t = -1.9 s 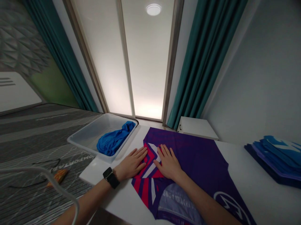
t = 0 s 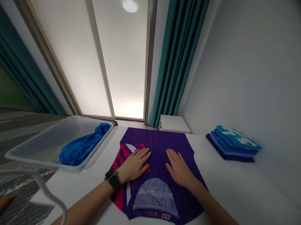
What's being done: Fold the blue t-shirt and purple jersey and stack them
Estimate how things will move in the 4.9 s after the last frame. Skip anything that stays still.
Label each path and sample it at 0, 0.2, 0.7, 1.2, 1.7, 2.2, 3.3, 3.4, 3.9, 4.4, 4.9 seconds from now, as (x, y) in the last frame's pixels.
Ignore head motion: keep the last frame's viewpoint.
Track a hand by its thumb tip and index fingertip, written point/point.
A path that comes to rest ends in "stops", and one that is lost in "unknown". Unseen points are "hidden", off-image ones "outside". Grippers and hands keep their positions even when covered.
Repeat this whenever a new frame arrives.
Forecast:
purple jersey with pink stripes: (158, 166) (157, 166) (157, 166) (157, 166) (157, 166) (157, 168) (157, 169) (157, 170) (157, 172) (156, 173) (157, 176)
left hand: (149, 166)/(153, 153) (148, 173)/(153, 158) (145, 173)/(144, 174) (144, 171)/(144, 174) (145, 176)/(151, 170) (150, 186)/(156, 169) (132, 148)/(133, 140) (132, 149)/(133, 140) (131, 152)/(132, 142) (131, 152)/(132, 143) (129, 156)/(130, 146)
right hand: (166, 163)/(166, 151) (164, 169)/(166, 156) (167, 167)/(167, 155) (168, 171)/(164, 168) (164, 177)/(160, 168) (157, 188)/(156, 167) (173, 153)/(174, 145) (173, 153)/(174, 145) unknown

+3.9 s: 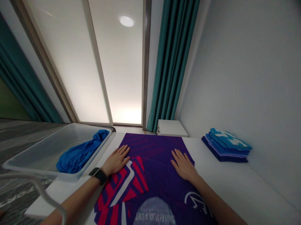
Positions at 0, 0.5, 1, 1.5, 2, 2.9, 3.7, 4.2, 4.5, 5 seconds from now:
purple jersey with pink stripes: (155, 177) (155, 178) (155, 181) (155, 181) (155, 174) (155, 171) stops
left hand: (129, 158)/(130, 148) (129, 158)/(130, 148) (127, 162)/(128, 152) (131, 157)/(131, 148) (133, 142)/(135, 140) (127, 133)/(127, 134) (134, 146)/(134, 149) (132, 146)/(134, 147) (146, 144)/(147, 146) (148, 146)/(150, 146)

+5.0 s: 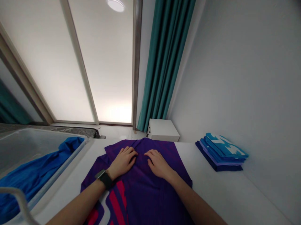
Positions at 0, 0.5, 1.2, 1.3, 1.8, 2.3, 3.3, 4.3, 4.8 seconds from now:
left hand: (135, 157)/(138, 157) (135, 157)/(138, 156) (135, 157)/(138, 157) (135, 157)/(138, 156) (135, 157)/(138, 156) (135, 157)/(138, 156) (135, 157)/(138, 156) (108, 144)/(109, 144) (110, 146)/(109, 148)
right hand: (150, 159)/(144, 156) (174, 142)/(171, 141) (174, 146)/(172, 148) (172, 155)/(170, 157) (177, 152)/(172, 151) (170, 147)/(170, 148) (170, 149)/(170, 152) (156, 155)/(155, 156) (156, 155)/(156, 156)

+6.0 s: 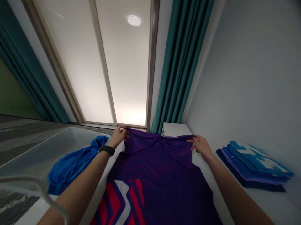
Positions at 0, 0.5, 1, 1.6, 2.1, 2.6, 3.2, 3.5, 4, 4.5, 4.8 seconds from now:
purple jersey with pink stripes: (159, 187) (159, 183) (159, 193) (158, 192) (158, 193) (157, 193) (158, 194) stops
left hand: (127, 130)/(126, 129) (127, 124)/(126, 124) (120, 140)/(121, 144) (122, 143)/(122, 144) (120, 143)/(121, 143) (118, 149)/(119, 149) (118, 152)/(118, 153) stops
right hand: (192, 137)/(191, 137) (194, 132)/(193, 132) (200, 153)/(195, 154) (196, 155)/(194, 155) (197, 157)/(194, 155) (199, 161)/(195, 159) (201, 166)/(197, 163) stops

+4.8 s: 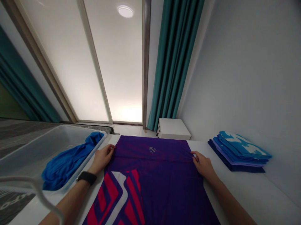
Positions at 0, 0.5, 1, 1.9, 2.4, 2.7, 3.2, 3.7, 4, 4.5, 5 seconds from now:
purple jersey with pink stripes: (154, 185) (153, 185) (152, 181) (153, 178) (154, 180) stops
left hand: (113, 149)/(115, 149) (114, 149)/(115, 149) (112, 148)/(115, 149) (113, 147)/(116, 146) (119, 137)/(122, 134) (120, 136)/(122, 136) (122, 136)/(122, 136) (120, 137)/(121, 137) (122, 141)/(125, 137) (122, 141)/(125, 136) (124, 143)/(126, 137)
right hand: (193, 157)/(190, 154) (185, 156)/(182, 153) (126, 154)/(124, 154) (133, 134)/(132, 136) (124, 141)/(123, 142) (120, 149)/(117, 150) (125, 149)/(124, 142) (125, 150)/(126, 143) (124, 151)/(127, 142) (125, 150)/(127, 141) (136, 146)/(139, 139)

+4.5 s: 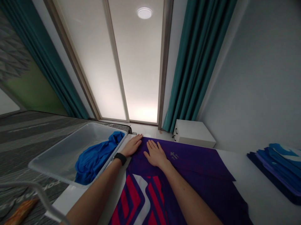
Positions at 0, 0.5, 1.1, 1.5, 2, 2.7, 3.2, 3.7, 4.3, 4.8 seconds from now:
right hand: (144, 152)/(147, 142) (156, 149)/(159, 141) (190, 156)/(191, 147) (193, 157)/(195, 149) (193, 157)/(194, 148) (193, 157)/(193, 148) (223, 149)/(220, 150) (215, 147)/(215, 151) (217, 148)/(217, 149) (224, 163)/(228, 172)

